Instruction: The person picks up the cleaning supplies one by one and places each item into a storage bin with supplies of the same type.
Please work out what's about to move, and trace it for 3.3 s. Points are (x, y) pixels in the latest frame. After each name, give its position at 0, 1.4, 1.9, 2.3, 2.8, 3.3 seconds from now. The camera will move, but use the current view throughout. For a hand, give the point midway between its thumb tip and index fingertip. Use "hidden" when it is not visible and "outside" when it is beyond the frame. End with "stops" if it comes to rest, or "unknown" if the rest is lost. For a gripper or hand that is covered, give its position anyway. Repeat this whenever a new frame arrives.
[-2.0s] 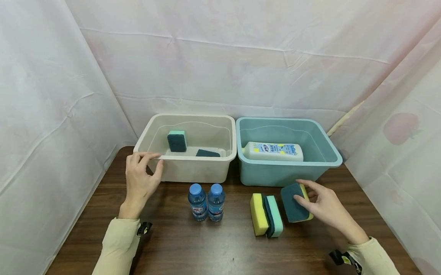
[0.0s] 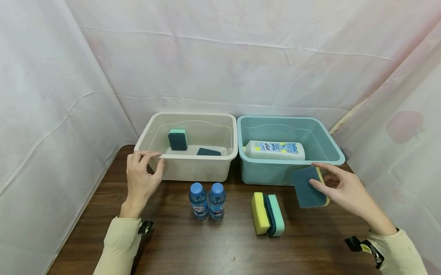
yellow sponge with dark green scouring pad: (311, 187) (310, 179) (307, 175) (304, 171) (299, 166) (291, 161)
right hand: (311, 174) (312, 165) (309, 161) (305, 157) (300, 153) (292, 147)

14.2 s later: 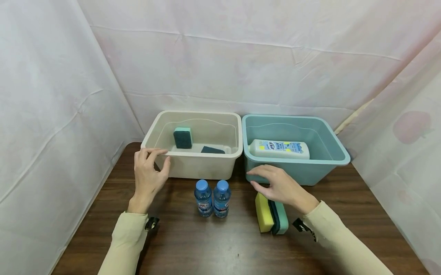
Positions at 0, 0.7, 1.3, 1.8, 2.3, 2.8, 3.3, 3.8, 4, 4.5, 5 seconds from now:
mint green sponge with dark scouring pad: (280, 218) (280, 218) (280, 218) (279, 214) (282, 214) (283, 214) (286, 215) (287, 214) (289, 212) (291, 206) (292, 201)
right hand: (249, 181) (260, 188) (267, 191) (269, 194) (276, 195) (282, 195) (284, 195) (284, 197) (286, 196) (289, 191) (291, 187)

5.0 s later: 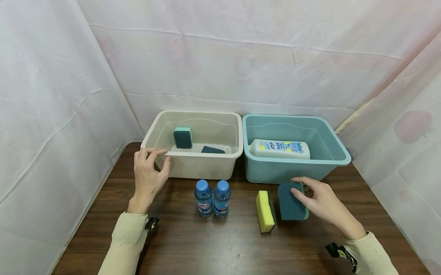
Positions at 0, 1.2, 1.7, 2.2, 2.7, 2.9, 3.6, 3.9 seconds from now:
mint green sponge with dark scouring pad: (293, 202) (285, 188) (280, 185) (274, 182) (268, 177) (266, 176) (261, 169) (257, 167)
right hand: (291, 187) (284, 174) (278, 171) (273, 168) (272, 164) (271, 164) (265, 155) (261, 153)

